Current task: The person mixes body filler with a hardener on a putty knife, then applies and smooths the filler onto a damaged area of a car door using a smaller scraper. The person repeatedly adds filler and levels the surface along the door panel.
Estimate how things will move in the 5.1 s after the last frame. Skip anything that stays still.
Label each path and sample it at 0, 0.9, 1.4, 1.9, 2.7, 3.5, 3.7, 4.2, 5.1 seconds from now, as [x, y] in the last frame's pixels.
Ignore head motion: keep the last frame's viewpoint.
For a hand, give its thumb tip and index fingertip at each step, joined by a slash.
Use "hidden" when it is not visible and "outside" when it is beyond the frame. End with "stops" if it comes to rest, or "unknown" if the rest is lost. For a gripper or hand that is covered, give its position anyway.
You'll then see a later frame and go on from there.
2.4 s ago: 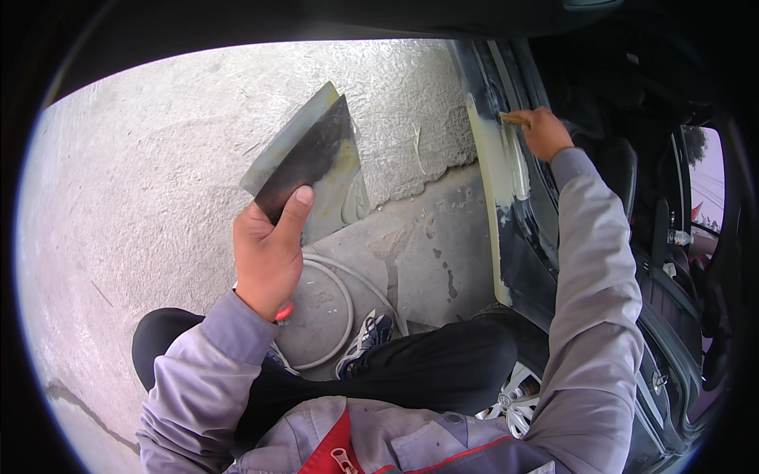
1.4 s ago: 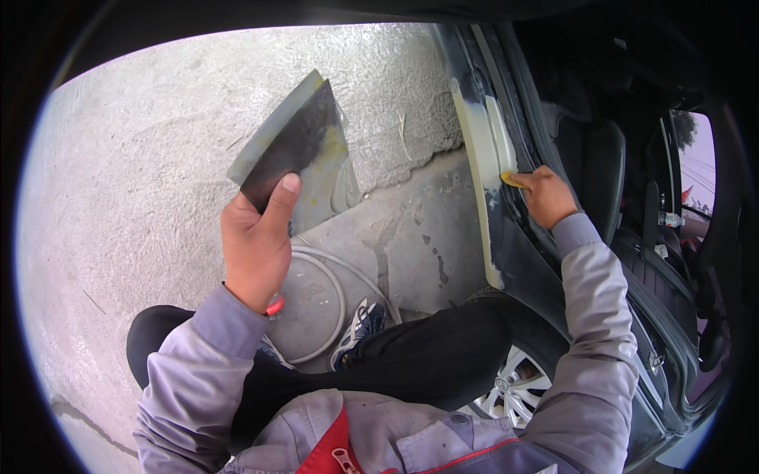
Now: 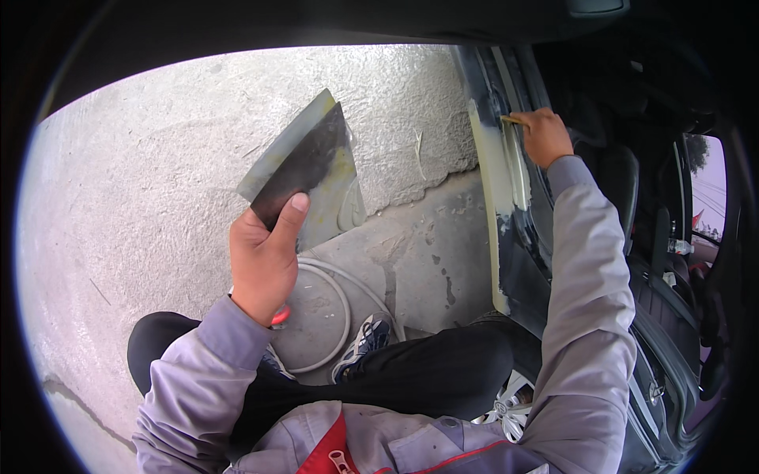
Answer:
pair of wide metal putty knives: [308, 171] [307, 172] [310, 172] [304, 173] [305, 170] [314, 171] [317, 171] [405, 211] [452, 239]
small yellow scraper: [511, 120] [519, 185] [539, 197] [516, 118] [515, 149] [525, 212] [531, 214] [560, 270] [527, 338]
left hand: [300, 200]/[304, 185] [297, 196]/[303, 183] [300, 196]/[305, 185] [297, 198]/[301, 188] [296, 193]/[302, 185] [303, 192]/[310, 181] [305, 193]/[312, 183] [366, 196]/[389, 182] [415, 215]/[450, 203]
right hand: [530, 125]/[515, 114] [538, 194]/[523, 183] [554, 200]/[539, 191] [534, 125]/[520, 113] [535, 157]/[519, 147] [544, 219]/[529, 210] [551, 215]/[534, 208] [566, 291]/[572, 260] [527, 357]/[534, 326]

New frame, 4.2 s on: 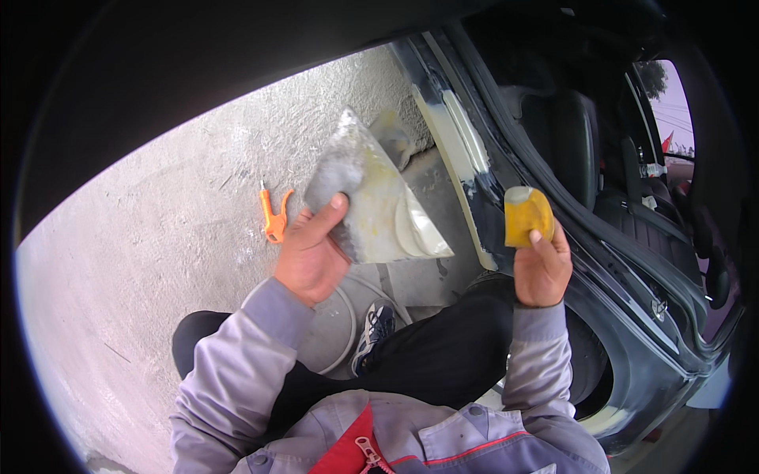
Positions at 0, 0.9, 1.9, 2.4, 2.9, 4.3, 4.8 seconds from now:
pair of wide metal putty knives: [374, 199] [418, 211] [410, 201] [400, 189] [395, 185] [422, 238] [396, 238]
small yellow scraper: [527, 216] [508, 279] [517, 259] [510, 258] [503, 264] [478, 293] [448, 255]
left hand: [338, 195]/[354, 178] [382, 199]/[410, 182] [369, 187]/[397, 174] [362, 181]/[388, 167] [357, 178]/[385, 168] [394, 218]/[423, 204] [375, 222]/[404, 202]
right hand: [537, 233]/[536, 204] [513, 295]/[511, 267] [525, 282]/[526, 247] [508, 286]/[515, 250] [508, 290]/[512, 255] [480, 280]/[461, 294] [465, 251]/[446, 253]

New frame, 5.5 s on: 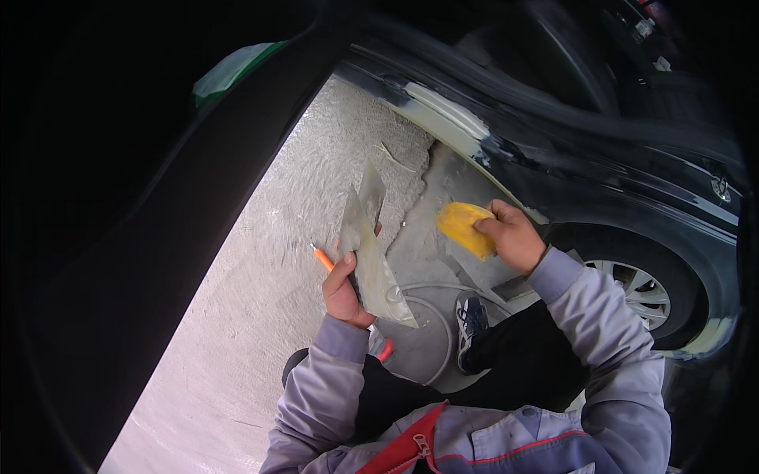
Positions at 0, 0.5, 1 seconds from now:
pair of wide metal putty knives: [369, 249] [353, 248] [326, 262]
small yellow scraper: [466, 228] [461, 236] [395, 280]
left hand: [349, 253]/[361, 225] [336, 251]/[348, 227] [308, 268]/[312, 257]
right hand: [477, 221]/[479, 225] [469, 236]/[472, 232] [401, 276]/[401, 277]

